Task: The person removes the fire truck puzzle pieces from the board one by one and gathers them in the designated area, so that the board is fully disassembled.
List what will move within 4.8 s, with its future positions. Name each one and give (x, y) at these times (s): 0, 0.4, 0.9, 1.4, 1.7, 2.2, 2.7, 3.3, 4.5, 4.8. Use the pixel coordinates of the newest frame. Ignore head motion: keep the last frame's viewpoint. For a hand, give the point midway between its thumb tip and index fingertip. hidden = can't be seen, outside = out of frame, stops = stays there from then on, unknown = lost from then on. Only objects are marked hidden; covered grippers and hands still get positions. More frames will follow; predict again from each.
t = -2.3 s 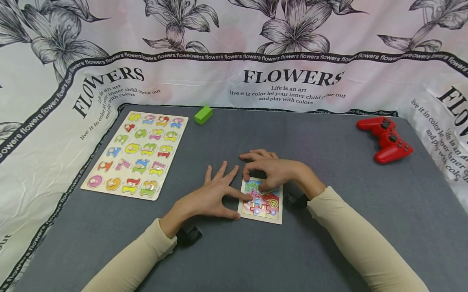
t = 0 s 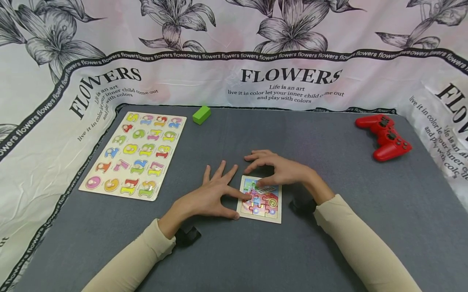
blue and green corner jigsaw piece: (249, 184) (249, 184) (249, 185) (248, 185) (247, 185) (254, 172) (261, 145) (260, 132) (256, 128) (253, 127)
right hand: (255, 179) (256, 181) (255, 182) (252, 183) (252, 182) (258, 167) (264, 141) (263, 128) (261, 128) (258, 126)

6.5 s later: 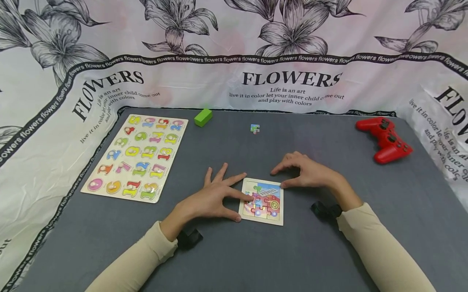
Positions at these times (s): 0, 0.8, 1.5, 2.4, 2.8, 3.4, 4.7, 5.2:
blue edge jigsaw piece with a green tab: (263, 187) (263, 187) (263, 187) (263, 187) (260, 188) (261, 188) (258, 187) (261, 176)
right hand: (279, 180) (279, 183) (261, 185) (262, 187) (262, 188) (262, 187) (260, 185) (265, 174)

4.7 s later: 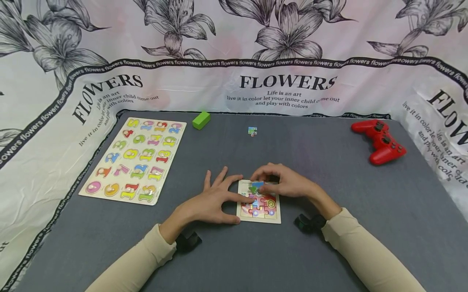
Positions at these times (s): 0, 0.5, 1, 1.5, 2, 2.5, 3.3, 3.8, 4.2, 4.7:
blue edge jigsaw piece with a green tab: (257, 187) (260, 176) (269, 156) (269, 139) (269, 131) stops
right hand: (258, 185) (263, 174) (272, 154) (272, 137) (272, 129) (271, 129) (271, 133) (272, 132) (272, 131) (278, 133)

